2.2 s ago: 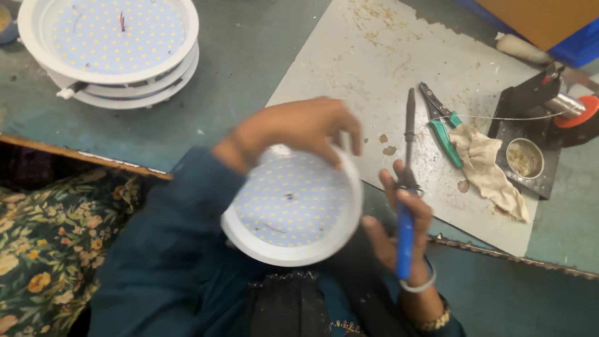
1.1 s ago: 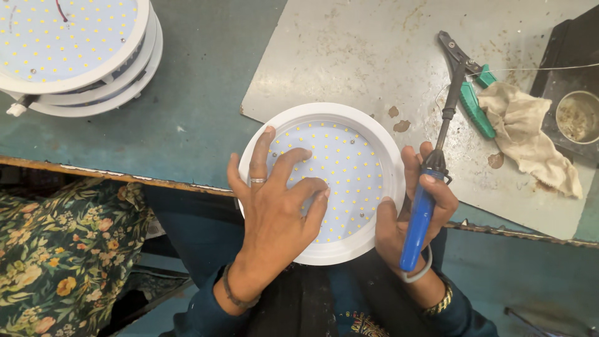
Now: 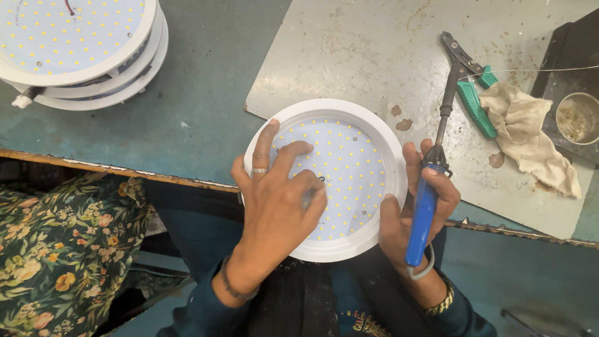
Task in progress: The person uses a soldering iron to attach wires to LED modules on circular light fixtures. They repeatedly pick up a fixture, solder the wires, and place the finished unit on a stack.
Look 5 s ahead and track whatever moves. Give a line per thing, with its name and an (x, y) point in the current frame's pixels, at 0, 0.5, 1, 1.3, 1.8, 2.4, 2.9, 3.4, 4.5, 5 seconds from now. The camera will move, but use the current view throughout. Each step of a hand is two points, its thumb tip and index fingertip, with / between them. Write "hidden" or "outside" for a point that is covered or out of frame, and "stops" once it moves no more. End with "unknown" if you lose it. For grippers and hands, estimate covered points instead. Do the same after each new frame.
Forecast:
blue-handled soldering iron: (435, 164) (435, 164) (448, 169) (468, 210) outside (591, 115) (588, 110) (571, 95) (452, 180) (459, 181)
round white LED light fixture: (325, 181) (326, 180) (326, 181) (321, 181) (328, 186) (340, 174) (336, 173) (337, 173) (338, 161) (338, 160)
left hand: (321, 192)/(314, 193) (323, 191)/(318, 190) (321, 191)/(317, 190) (313, 193)/(310, 193) (327, 191)/(322, 188) (337, 183)/(330, 181) (337, 182)/(330, 181) (339, 180)/(331, 179) (333, 170)/(328, 168) (333, 173)/(330, 168)
right hand: (391, 200)/(426, 173) (391, 200)/(426, 173) (412, 199)/(448, 178) (498, 253)/(516, 209) outside outside outside (592, 81)/(581, 78) (482, 177)/(472, 176) (495, 181)/(486, 173)

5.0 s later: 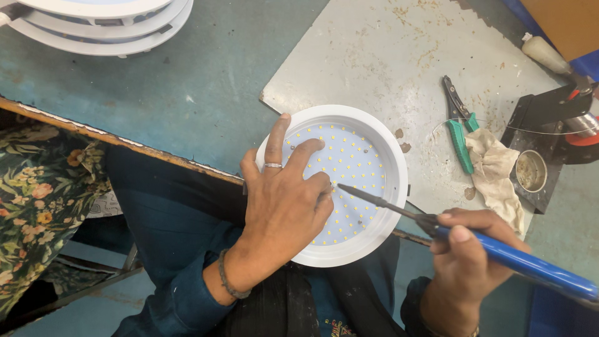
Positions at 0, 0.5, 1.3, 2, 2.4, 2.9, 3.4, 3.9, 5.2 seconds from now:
blue-handled soldering iron: (431, 225) (430, 220) (438, 222) (444, 222) (459, 206) (478, 192) (468, 192) (470, 177) (487, 232)
round white LED light fixture: (330, 186) (331, 184) (331, 183) (332, 181) (329, 179) (327, 176) outside outside outside
stacked pair of round white LED light fixtures: (98, 6) (98, 6) (98, 6) (98, 6) (98, 6) (98, 6) (98, 6) (98, 6) (417, 199)
left hand: (325, 198)/(321, 192) (328, 194)/(321, 191) (327, 190)/(321, 188) (328, 189)/(322, 187) (324, 186)/(319, 185) (276, 130)/(277, 99) outside outside (302, 198)/(283, 150)
right hand: (462, 229)/(452, 222) (459, 224)/(446, 222) (471, 227)/(457, 224) (479, 228)/(462, 223) (485, 223)/(470, 201) (485, 218)/(484, 192) (472, 216)/(470, 196) (468, 213)/(469, 191) (425, 263)/(481, 247)

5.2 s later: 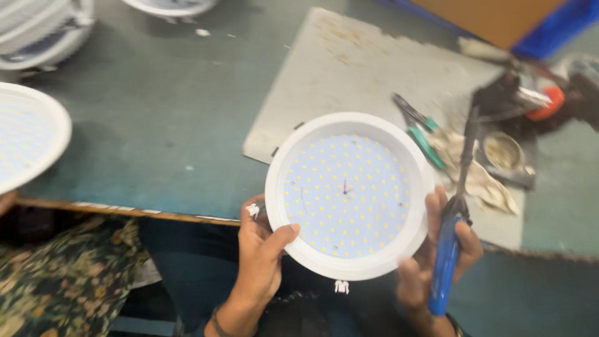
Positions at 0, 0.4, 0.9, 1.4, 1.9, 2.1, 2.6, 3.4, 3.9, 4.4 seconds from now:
blue-handled soldering iron: (455, 213) (471, 159) (457, 145) (454, 145) (453, 150) (461, 143) (462, 146) (464, 151) (465, 153) (511, 188)
stacked pair of round white LED light fixtures: (348, 195) (375, 199) (383, 195) (379, 194) (372, 196) (373, 201) (372, 198) (369, 192) (368, 191) (358, 186)
left hand: (293, 229)/(273, 195) (309, 223)/(287, 184) (354, 213)/(357, 192) (366, 206)/(366, 202) (368, 217)/(369, 208) (369, 215)/(367, 206) (362, 205)/(356, 201) (354, 210)/(357, 204) (359, 199)/(352, 199) (358, 200)/(352, 198)
right hand: (412, 258)/(456, 228) (432, 216)/(477, 165) (430, 206)/(462, 152) (427, 205)/(458, 153) (427, 214)/(463, 158) (433, 214)/(450, 151) (437, 212)/(445, 157) (432, 208)/(474, 159) (434, 202)/(476, 161) (518, 232)/(542, 195)

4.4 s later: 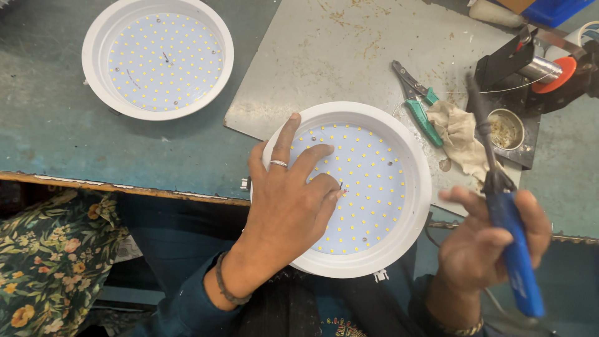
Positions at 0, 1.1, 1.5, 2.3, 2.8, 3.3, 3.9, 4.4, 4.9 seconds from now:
blue-handled soldering iron: (499, 187) (461, 245) (450, 245) (466, 248) (449, 247) (457, 250) (445, 174) (436, 206) (438, 168)
left hand: (338, 194)/(331, 192) (335, 203)/(325, 205) (335, 203)/(326, 201) (333, 204)/(327, 203) (335, 202)/(326, 202) (335, 203)/(326, 203) (292, 269)/(286, 251) (281, 188)/(284, 159) (352, 203)/(356, 191)
right hand: (503, 235)/(527, 195) (499, 256)/(523, 250) (484, 250)/(513, 247) (504, 257)/(529, 256) (486, 254)/(520, 247) (492, 256)/(499, 263) (448, 231)/(465, 182) (451, 259)/(457, 212) (408, 202)/(440, 182)

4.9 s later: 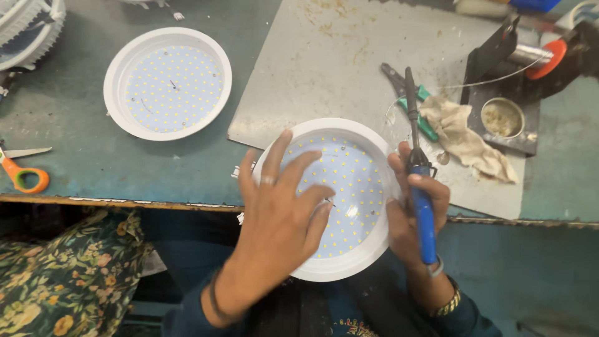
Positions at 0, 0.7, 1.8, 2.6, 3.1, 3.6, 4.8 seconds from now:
blue-handled soldering iron: (418, 164) (427, 172) (465, 189) (463, 171) (457, 160) (453, 151) (446, 236)
stacked pair of round white LED light fixtures: (323, 199) (331, 194) (330, 193) (331, 202) (331, 201) (331, 202) (337, 194)
left hand: (328, 203)/(330, 191) (332, 207)/(330, 205) (322, 205)/(319, 205) (327, 211)/(322, 211) (328, 213)/(322, 213) (328, 213)/(322, 213) (331, 207)/(324, 201)
right hand: (395, 199)/(417, 177) (395, 202)/(420, 188) (457, 221)/(483, 198) (482, 175)/(480, 166) (469, 164)/(469, 154) (470, 156)/(467, 147) (475, 235)/(500, 229)

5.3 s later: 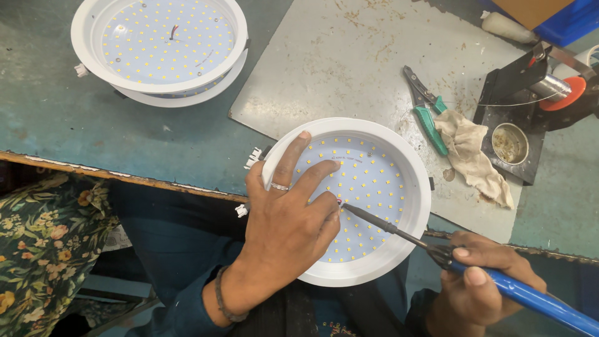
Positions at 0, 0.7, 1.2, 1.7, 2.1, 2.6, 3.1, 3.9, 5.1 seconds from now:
blue-handled soldering iron: (445, 256) (444, 260) (458, 257) (437, 231) (434, 223) (454, 228) (446, 273) (449, 267) (445, 275)
left hand: (334, 216)/(332, 207) (333, 215)/(330, 207) (334, 213)/(329, 207) (314, 150)/(303, 134) (323, 163)/(327, 134) (340, 216)/(336, 211) (338, 212)/(331, 210) stops
right hand: (471, 262)/(501, 258) (476, 269)/(504, 261) (481, 268)/(500, 274) (414, 270)/(439, 241) (414, 263)/(437, 235) (445, 277)/(467, 243) (485, 293)/(474, 280) (486, 289)/(484, 275) (483, 287)/(491, 289)

